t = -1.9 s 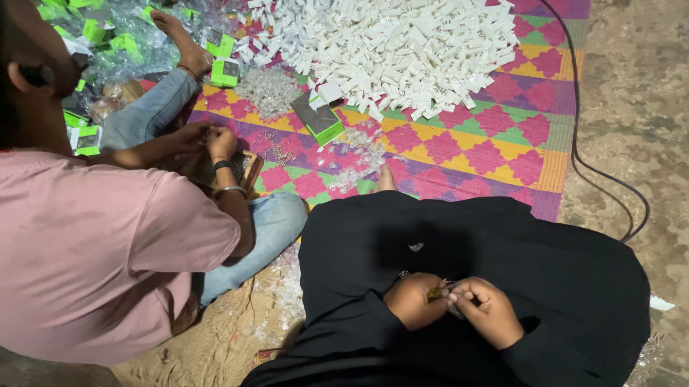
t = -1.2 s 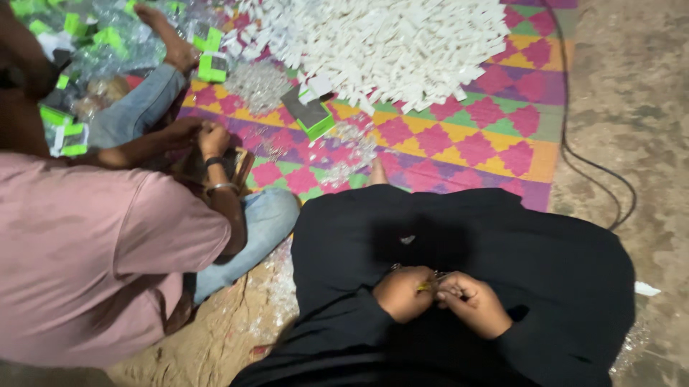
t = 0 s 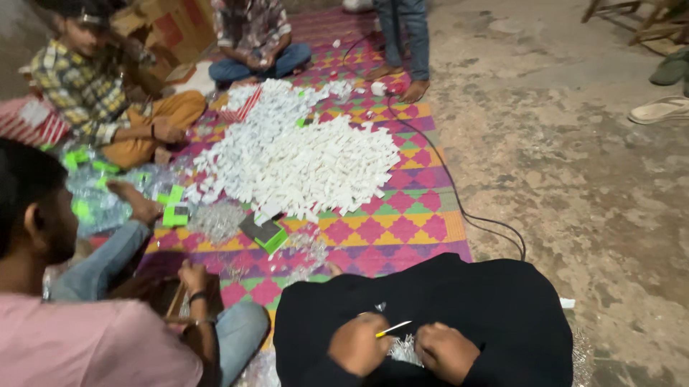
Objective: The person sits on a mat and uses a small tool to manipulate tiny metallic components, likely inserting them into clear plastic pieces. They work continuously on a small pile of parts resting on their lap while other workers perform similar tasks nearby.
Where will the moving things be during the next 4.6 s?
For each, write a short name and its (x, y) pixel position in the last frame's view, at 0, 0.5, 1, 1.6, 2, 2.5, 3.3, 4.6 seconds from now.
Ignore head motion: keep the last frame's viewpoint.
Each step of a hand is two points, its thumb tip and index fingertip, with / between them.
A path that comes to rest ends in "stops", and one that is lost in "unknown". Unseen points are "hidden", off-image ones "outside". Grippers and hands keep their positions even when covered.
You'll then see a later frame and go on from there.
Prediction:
small yellow-handled screwdriver: (390, 330) (412, 327) (402, 336) (391, 320) (395, 326) (397, 324) (412, 328) (415, 319)
small clear plastic piece: hidden hidden hidden (404, 331) (408, 333) (412, 332) (425, 331) (424, 317)
left hand: (392, 340)/(384, 332) (419, 337)/(412, 335) (415, 343)/(412, 342) (402, 331)/(400, 328) (407, 336)/(404, 332) (404, 330)/(405, 331) (420, 331)/(413, 330) (418, 323)/(411, 316)
right hand: (423, 352)/(425, 348) (429, 327)/(427, 327) outside (413, 334)/(409, 324) (417, 335)/(417, 336) (413, 339)/(415, 335) (428, 335)/(424, 335) (425, 315)/(420, 314)

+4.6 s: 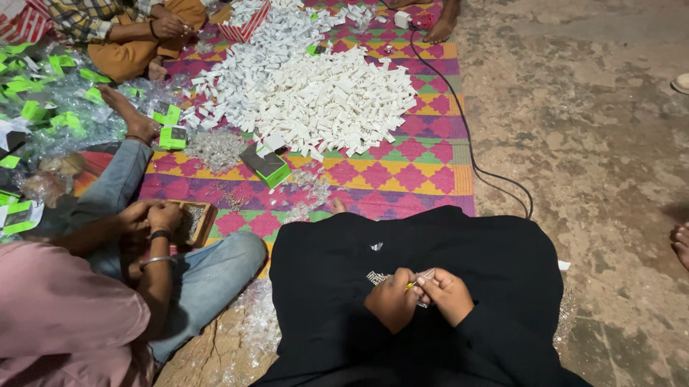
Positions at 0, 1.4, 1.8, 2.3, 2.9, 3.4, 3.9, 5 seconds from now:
small yellow-handled screwdriver: (413, 283) (394, 287) (395, 278) (394, 292) (394, 292) (396, 293) (393, 293) (383, 285)
small clear plastic piece: (421, 282) (405, 293) (406, 296) (407, 293) (407, 293) (405, 293) (403, 296) hidden
left hand: (416, 286)/(410, 280) (397, 292)/(394, 285) (392, 290)/(389, 278) (399, 296)/(399, 290) (403, 295)/(399, 288) (403, 298)/(402, 290) (402, 297)/(400, 295) (389, 280)/(390, 274)
right hand: (421, 280)/(416, 278) (404, 300)/(407, 303) (410, 305)/(410, 305) (410, 300)/(413, 301) (409, 297)/(410, 297) (402, 301)/(400, 297) (405, 298)/(407, 299) (416, 292)/(414, 291)

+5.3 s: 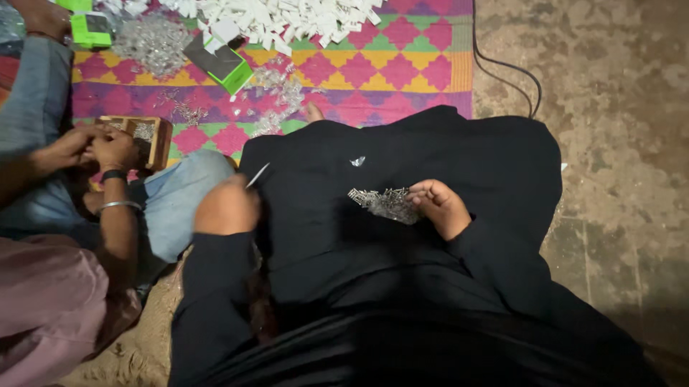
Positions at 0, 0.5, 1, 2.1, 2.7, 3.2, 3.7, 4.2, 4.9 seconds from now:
small yellow-handled screwdriver: (255, 177) (355, 168) (294, 168) (370, 192) (385, 202) (387, 198) (384, 193) (376, 194) (388, 206)
left hand: (255, 184)/(252, 183) (351, 180)/(347, 168) (299, 163)/(294, 162) (382, 197)/(386, 198) (399, 206)/(395, 202) (398, 208)/(396, 206) (392, 202)/(392, 204) (387, 203)/(388, 205) (397, 211)/(392, 202)
right hand: (418, 199)/(413, 192) (400, 269)/(374, 249) (401, 289)/(367, 259) (396, 219)/(394, 219) (407, 204)/(405, 207) stops

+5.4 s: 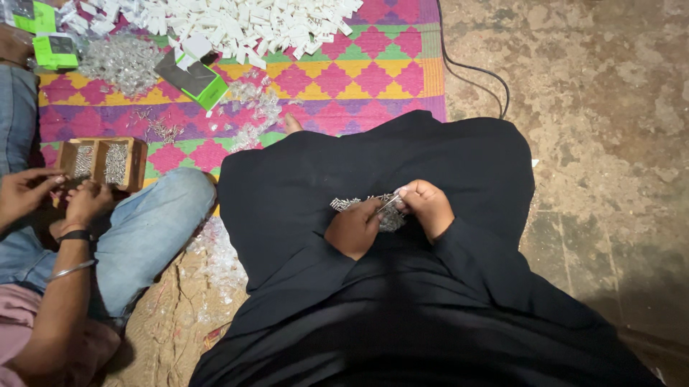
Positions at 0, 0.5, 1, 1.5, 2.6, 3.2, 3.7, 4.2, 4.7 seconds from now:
small yellow-handled screwdriver: (382, 207) (384, 208) (383, 213) (384, 203) (374, 199) (371, 215) (375, 219) (223, 206) (367, 208)
small clear plastic piece: (399, 201) (398, 204) (389, 212) (392, 207) (384, 215) (386, 215) (386, 221) hidden hidden
left hand: (380, 215)/(382, 204) (381, 216)/(388, 209) (381, 214)/(386, 210) (379, 209)/(376, 202) (370, 206)/(368, 203) (379, 217)/(376, 210) (378, 218)/(377, 214) (238, 213)/(229, 201) (359, 214)/(355, 213)
right hand: (403, 193)/(399, 196) (400, 193)/(396, 194) (391, 210)/(389, 209) (390, 207)/(387, 212) (390, 218)/(391, 222) (391, 217)/(390, 220) (392, 220)/(383, 216) (403, 198)/(399, 196) (405, 198)/(400, 195)

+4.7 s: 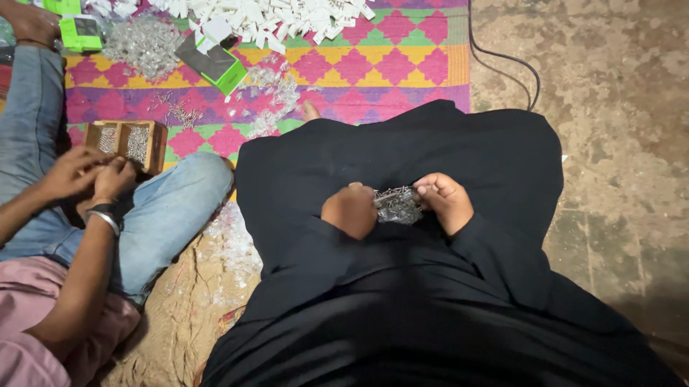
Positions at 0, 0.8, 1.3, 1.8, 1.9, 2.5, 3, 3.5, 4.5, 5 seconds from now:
small yellow-handled screwdriver: (382, 197) (389, 195) (391, 183) (385, 196) (388, 196) (387, 191) (391, 198) (390, 192) (390, 201) (393, 199)
small clear plastic piece: hidden (402, 200) (400, 198) (399, 199) (403, 198) (401, 196) (401, 199) (401, 196) (400, 202) (412, 186)
left hand: (374, 202)/(370, 201) (398, 205)/(400, 201) (395, 201)/(392, 201) (397, 203)/(396, 202) (401, 206)/(400, 200) (396, 199)/(393, 199) (402, 205)/(396, 205) (396, 200)/(393, 198) (396, 204)/(390, 200) (397, 202)/(397, 192)
right hand: (422, 189)/(417, 186) (409, 201)/(405, 203) (406, 203)/(401, 201) (407, 198)/(406, 198) (405, 201)/(404, 201) (405, 198)/(407, 202) (404, 199)/(405, 204) (404, 197)/(401, 195) (401, 206)/(397, 206) (416, 182)/(410, 182)

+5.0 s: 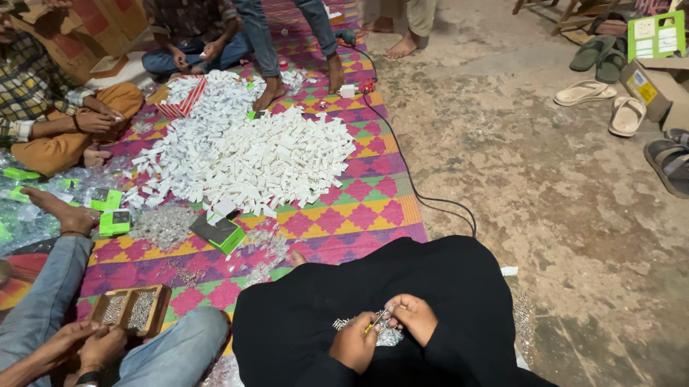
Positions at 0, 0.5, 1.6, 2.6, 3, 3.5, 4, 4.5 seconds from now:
small clear plastic piece: (390, 312) (390, 315) (383, 320) (379, 327) stops
left hand: (377, 326)/(376, 317) (376, 328)/(376, 321) (369, 325)/(368, 321) (372, 330)/(373, 327) (365, 324)/(362, 322) (369, 330)/(368, 324) (371, 332)/(370, 329) (369, 331)/(369, 330)
right hand: (392, 308)/(387, 309) (391, 308)/(387, 309) (381, 322)/(380, 328) (385, 331)/(384, 335) (386, 334)/(390, 337) (389, 324)/(388, 326) (387, 328)/(384, 330) (384, 329)/(377, 324)

